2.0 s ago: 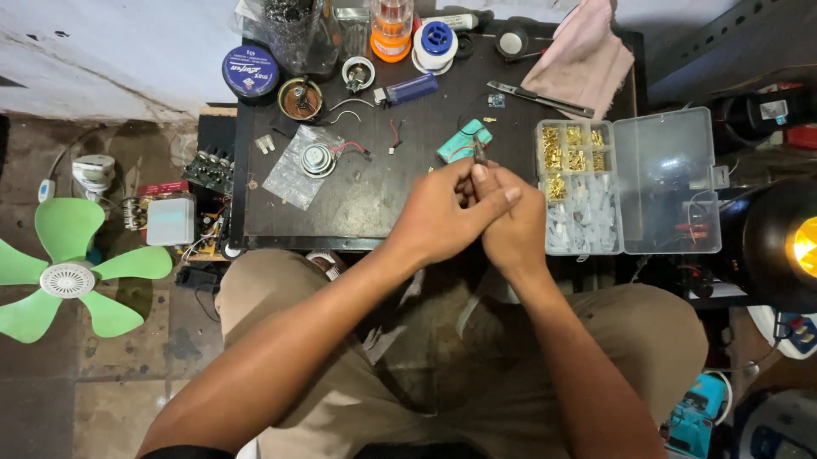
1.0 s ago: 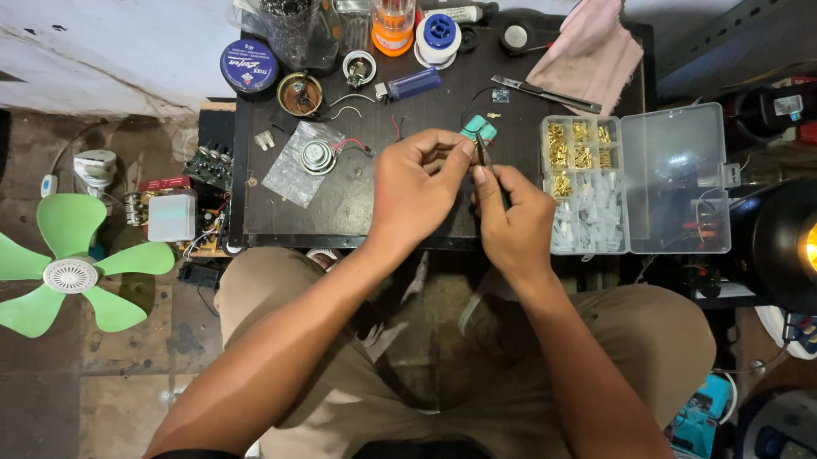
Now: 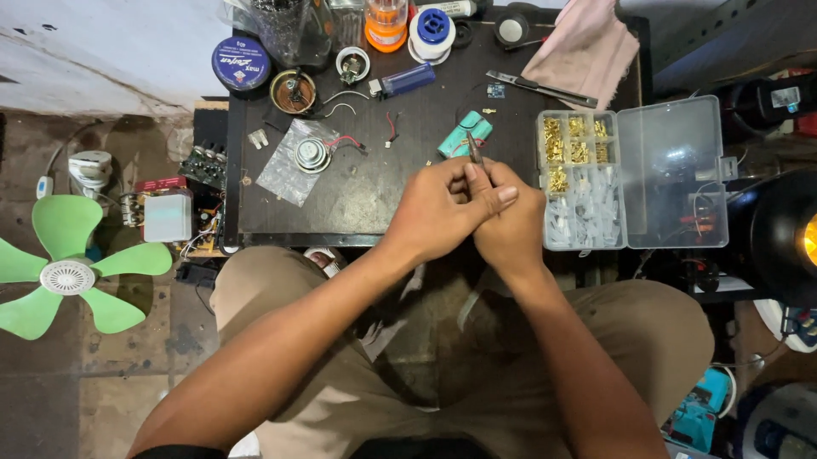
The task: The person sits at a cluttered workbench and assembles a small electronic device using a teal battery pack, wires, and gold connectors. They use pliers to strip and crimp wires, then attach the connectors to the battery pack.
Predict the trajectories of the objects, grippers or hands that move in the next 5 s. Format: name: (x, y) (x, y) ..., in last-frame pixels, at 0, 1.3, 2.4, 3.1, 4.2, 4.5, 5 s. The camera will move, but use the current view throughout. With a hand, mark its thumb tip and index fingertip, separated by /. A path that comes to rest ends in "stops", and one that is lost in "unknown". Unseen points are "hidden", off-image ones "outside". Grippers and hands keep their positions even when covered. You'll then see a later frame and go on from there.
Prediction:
small pliers with black and red handles: (480, 166) (483, 174) (463, 202) stops
left hand: (504, 188)/(497, 180) (457, 139)/(469, 147) (427, 125)/(433, 131) (425, 120)/(432, 123) (430, 131)/(435, 131) (441, 133)/(442, 135) (430, 118)/(441, 109)
right hand: (470, 162)/(463, 179) (475, 171)/(466, 181) (454, 202)/(461, 188) (457, 146)/(457, 142) stops

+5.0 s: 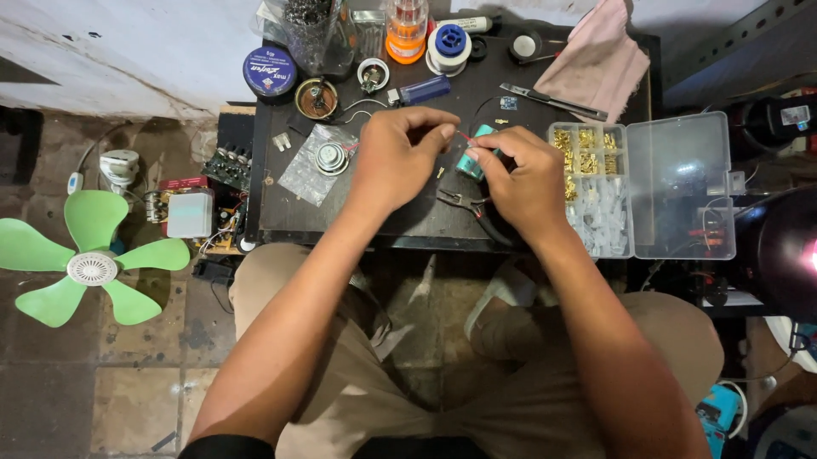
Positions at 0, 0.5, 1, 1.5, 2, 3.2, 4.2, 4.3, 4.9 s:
left hand: (445, 125)/(456, 117) (455, 136)/(465, 126) (453, 134)/(462, 116) (461, 141)/(466, 121) (454, 146)/(457, 116) (448, 128)/(457, 116) (479, 142)/(482, 128) (479, 145)/(477, 108) (434, 66)/(440, 65)
right hand: (470, 147)/(473, 144) (469, 140)/(470, 134) (470, 139)/(468, 133) (467, 141)/(466, 137) (466, 147)/(470, 134) (470, 146)/(469, 138) (478, 149)/(483, 147) (493, 140)/(497, 134) (529, 150)/(523, 143)

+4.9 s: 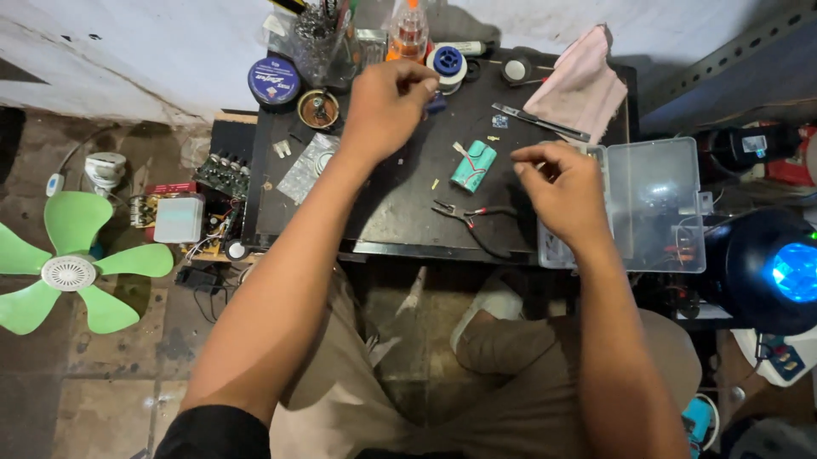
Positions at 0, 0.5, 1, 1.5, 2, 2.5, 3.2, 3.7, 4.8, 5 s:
clear plastic connector sleeve: hidden hidden hidden hidden hidden (569, 136) (507, 113) (506, 114) (489, 123) (484, 121)
left hand: (431, 84)/(436, 83) (430, 77)/(431, 85) (432, 63)/(432, 60) (460, 81)/(461, 81) (450, 81)/(452, 82) (489, 116)/(494, 109) (489, 114)/(492, 107) (490, 114)/(492, 109) (485, 131)/(494, 110) (491, 132)/(495, 107)
right hand: (518, 165)/(512, 159) (442, 196)/(434, 184) (432, 212)/(437, 208) (595, 210)/(588, 205) (581, 216)/(575, 211) (573, 146)/(575, 136) (519, 112)/(519, 104) (520, 110)/(519, 104) (495, 122)/(494, 113) (489, 120)/(492, 112)

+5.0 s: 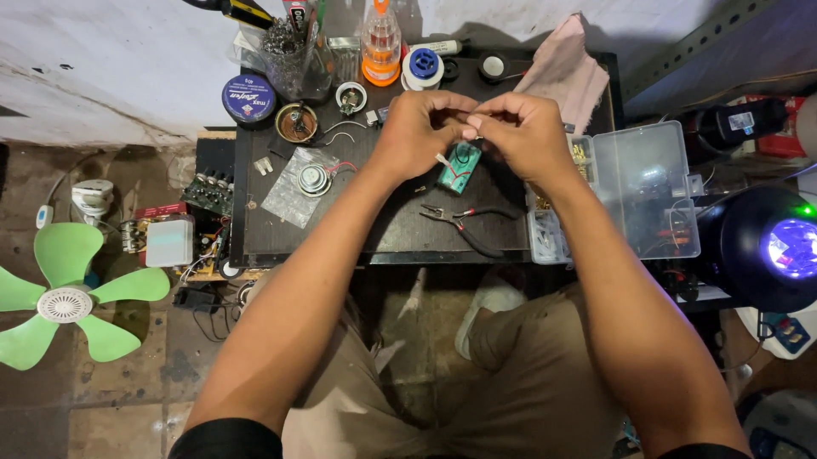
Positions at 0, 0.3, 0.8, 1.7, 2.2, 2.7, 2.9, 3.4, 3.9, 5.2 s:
small gold crimp connector: (420, 189) (420, 189) hidden hidden hidden (502, 140) (497, 128) (484, 130) (483, 131) (478, 135)
left hand: (475, 133)/(477, 108) (465, 122)/(466, 109) (460, 126)/(463, 114) (457, 127)/(461, 122) (457, 130)/(466, 126) (469, 134)/(476, 127) (470, 137)/(474, 130) (468, 134)/(475, 133) (469, 134)/(478, 134) (465, 136)/(475, 140)
right hand: (473, 122)/(475, 112) (487, 131)/(487, 132) (434, 201)/(430, 194) (416, 201)/(428, 196) (451, 199)/(450, 191) (511, 145)/(508, 133) (504, 131)/(505, 117) (488, 132)/(487, 124) (486, 134)/(486, 126) (481, 133)/(488, 124)

